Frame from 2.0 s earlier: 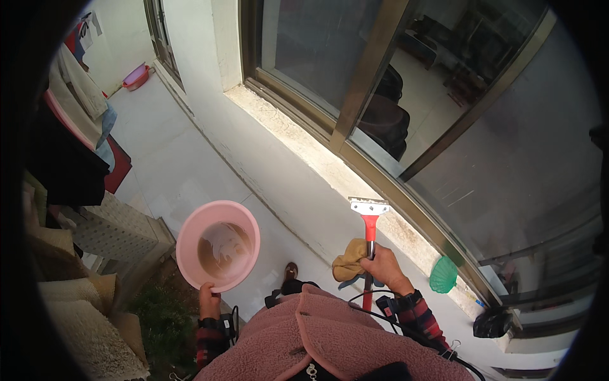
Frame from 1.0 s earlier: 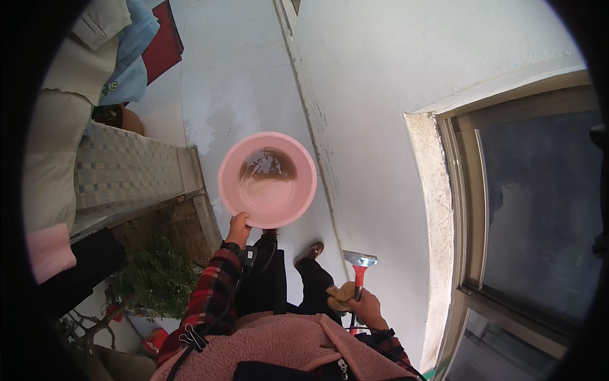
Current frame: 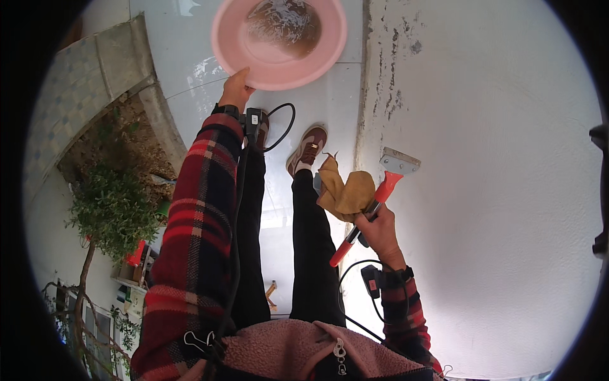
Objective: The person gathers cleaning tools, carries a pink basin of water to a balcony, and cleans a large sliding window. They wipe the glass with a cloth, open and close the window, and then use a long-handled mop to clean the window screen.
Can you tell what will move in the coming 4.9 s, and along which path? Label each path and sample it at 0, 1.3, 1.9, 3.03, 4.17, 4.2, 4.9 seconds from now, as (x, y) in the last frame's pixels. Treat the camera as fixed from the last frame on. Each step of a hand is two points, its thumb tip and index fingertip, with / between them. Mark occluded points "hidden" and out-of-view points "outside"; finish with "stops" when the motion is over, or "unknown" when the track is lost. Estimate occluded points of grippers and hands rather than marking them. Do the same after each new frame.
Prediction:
pink basin of water: (279, 33) (243, 151) stops
red-handled scraper: (372, 210) outside outside outside outside outside outside
yellow cloth: (344, 193) outside outside hidden hidden hidden hidden
blue cloth: (319, 185) outside outside outside outside outside outside
right hand: (355, 213)/(363, 211) outside outside outside outside outside outside

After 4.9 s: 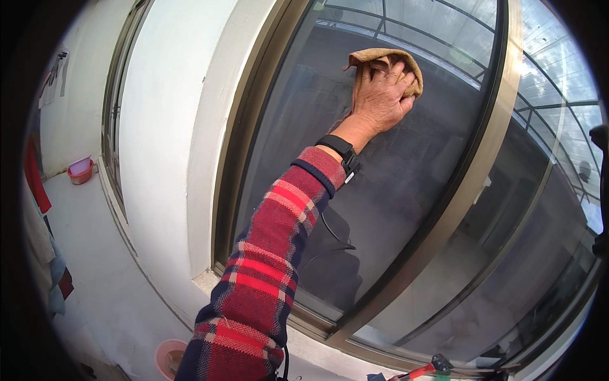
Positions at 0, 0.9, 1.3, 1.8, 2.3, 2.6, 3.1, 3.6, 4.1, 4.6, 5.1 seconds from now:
red-handled scraper: (409, 375) (366, 370) (368, 371) outside outside outside outside outside (469, 361) (480, 353) (494, 372)
yellow cloth: (390, 67) (315, 142) (326, 297) (379, 250) (321, 309) (312, 327) outside outside outside outside outside
blue cloth: (377, 377) (348, 374) (346, 374) outside outside outside outside outside outside (476, 372) (491, 379)
left hand: (412, 101)/(413, 75) (337, 173)/(338, 152) (331, 310)/(340, 296) (384, 269)/(401, 256) (324, 296)/(333, 285) (322, 307)/(330, 299) outside outside outside/(466, 378) outside/(477, 365) outside/(490, 375)
right hand: (393, 377)/(396, 375) (372, 363)/(374, 362) (374, 364)/(376, 363) (380, 378)/(382, 379) outside (372, 380)/(375, 380) outside outside outside/(498, 379) (531, 346)/(533, 343) (540, 325)/(534, 325)

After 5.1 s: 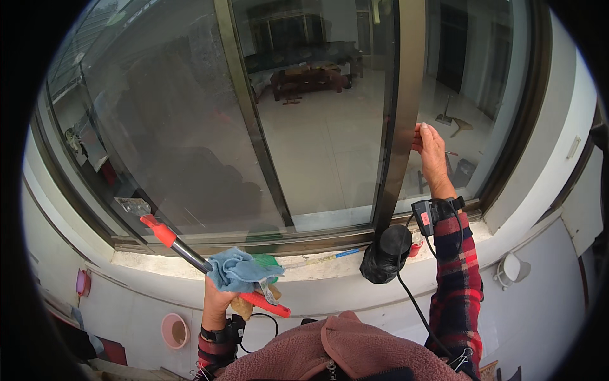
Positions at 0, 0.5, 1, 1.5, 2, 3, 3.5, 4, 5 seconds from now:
red-handled scraper: (197, 259) (183, 286) (178, 278) (175, 277) (155, 288) (153, 294) (169, 280) (177, 277) (196, 291)
yellow cloth: (244, 305) (242, 316) (230, 310) (217, 311) (196, 318) (191, 320) (204, 313) (220, 303) (253, 318)
blue cloth: (240, 271) (222, 288) (215, 279) (208, 276) (183, 285) (177, 290) (194, 278) (209, 277) (235, 286)
sliding glass window panel: (462, 105) (462, 105) (462, 105) (462, 105) (462, 105) (462, 105) (462, 105) (462, 105) (445, 122)
left hand: (248, 282)/(239, 262) (230, 293)/(222, 278) (225, 288)/(218, 269) (215, 288)/(206, 266) (191, 293)/(187, 283) (185, 297)/(179, 285) (201, 286)/(197, 274) (215, 283)/(209, 270) (236, 292)/(230, 283)
right hand: (425, 122)/(411, 126) (433, 118)/(426, 122) (434, 121)/(427, 121) (405, 126)/(433, 117) (408, 122)/(428, 116) (410, 121)/(427, 116) (410, 120)/(424, 116) (403, 130)/(415, 126) (512, 133)/(520, 132)

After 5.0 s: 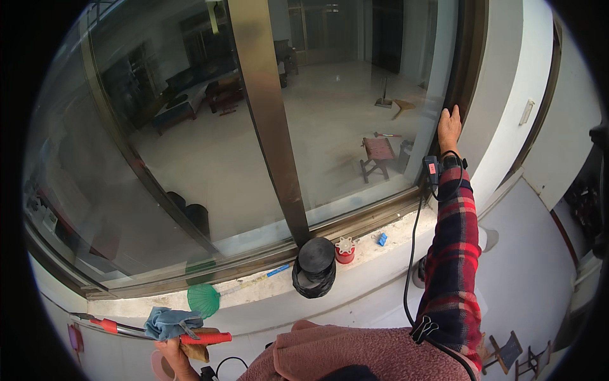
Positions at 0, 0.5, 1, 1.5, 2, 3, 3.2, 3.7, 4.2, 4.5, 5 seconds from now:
red-handled scraper: (141, 332) (156, 311) (149, 323) (152, 317) (160, 329) (181, 358) (179, 355) (187, 371) (193, 377) outside outside
yellow cloth: (196, 351) (213, 329) (205, 337) (207, 333) (213, 341) (240, 354) (241, 350) (253, 361) (254, 365) (255, 374) (256, 374)
blue cloth: (172, 323) (188, 302) (179, 313) (181, 310) (187, 318) (206, 337) (206, 332) (211, 347) (214, 350) (215, 363) (213, 365)
sliding glass window panel: (362, 110) (372, 115) (361, 111) (378, 111) (369, 94) (354, 100) (354, 102) (352, 91) (278, 121) (221, 142) (193, 129)
left hand: (174, 329)/(168, 321) (192, 309)/(183, 299) (176, 317)/(175, 309) (184, 314)/(179, 306) (192, 323)/(182, 313) (207, 339)/(199, 334) (204, 338)/(199, 331) (220, 354)/(207, 346) (225, 356)/(210, 347) (224, 369)/(209, 363) (223, 370)/(210, 365)
right hand: (446, 105)/(456, 102) (443, 105)/(452, 103) (452, 102)/(462, 97) (456, 99)/(464, 97) (394, 106)/(370, 109) (416, 101)/(401, 98) (442, 102)/(443, 93) (446, 89)/(438, 89) (380, 88)/(364, 92) (312, 94)/(292, 111) (278, 90)/(261, 107)

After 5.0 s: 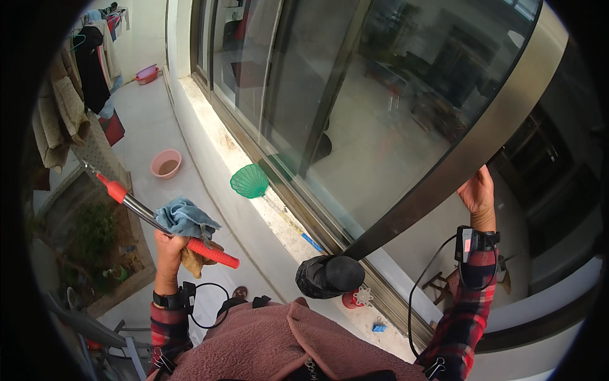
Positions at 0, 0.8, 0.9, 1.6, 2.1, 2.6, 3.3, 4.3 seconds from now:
red-handled scraper: (149, 217) (130, 234) (131, 234) (147, 219) (150, 222) (147, 223) (165, 225) (163, 218)
yellow cloth: (196, 261) (187, 273) (188, 273) (206, 259) (203, 255) (195, 258) (210, 270) (210, 261)
blue cloth: (187, 218) (165, 228) (166, 228) (184, 215) (186, 215) (180, 220) (201, 230) (200, 220)
sliding mesh window screen: (295, 81) (295, 81) (295, 81) (311, 68) (366, 96) (369, 126) (365, 107) (378, 121)
left hand: (187, 229)/(186, 215) (170, 239)/(169, 233) (170, 238)/(169, 233) (188, 225)/(185, 216) (186, 227)/(184, 215) (180, 232)/(177, 219) (202, 236)/(198, 222) (198, 233)/(197, 220)
right hand: (482, 153)/(458, 147) (380, 112)/(361, 103) (373, 107)/(355, 97) (341, 99)/(333, 95) (412, 149)/(404, 143) (422, 165)/(421, 155) (428, 162)/(417, 150) (492, 125)/(474, 109)

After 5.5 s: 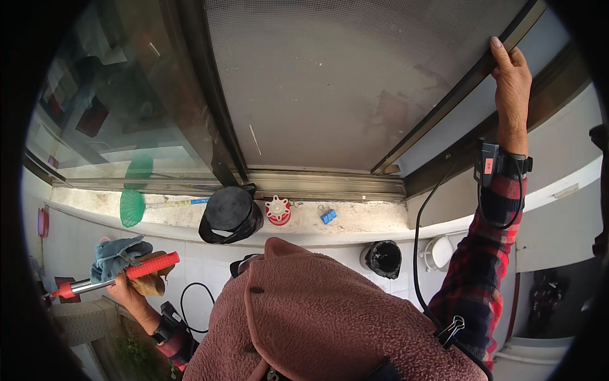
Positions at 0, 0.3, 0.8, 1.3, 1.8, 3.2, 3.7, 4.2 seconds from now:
red-handled scraper: (103, 283) (103, 282) (105, 276) (106, 266) (108, 264) (119, 326) (112, 323) (105, 318)
yellow cloth: (150, 280) (148, 280) (146, 274) (146, 267) (144, 264) (165, 323) (146, 320) (138, 318)
blue cloth: (118, 257) (118, 258) (118, 253) (120, 245) (121, 244) (133, 305) (122, 306) (114, 301)
sliding mesh window screen: (343, 81) (349, 86) (362, 78) (354, 89) (364, 84) (349, 183) stops
black container in plastic bag: (230, 215) (230, 215) (230, 215) (230, 215) (230, 215) (232, 199) (218, 179) (198, 173)
left hand: (116, 265)/(110, 250) (114, 267)/(109, 256) (117, 265)/(112, 253) (117, 254)/(113, 246) (119, 253)/(114, 244) (137, 313)/(129, 305) (125, 312)/(120, 306) (118, 308)/(113, 302)
right hand: (493, 40)/(491, 48) (506, 57)/(502, 62) (520, 69)/(521, 72) (534, 79)/(556, 87) (533, 94)/(547, 101) (239, 230)/(259, 197) (211, 202)/(229, 181) (192, 198)/(218, 177)

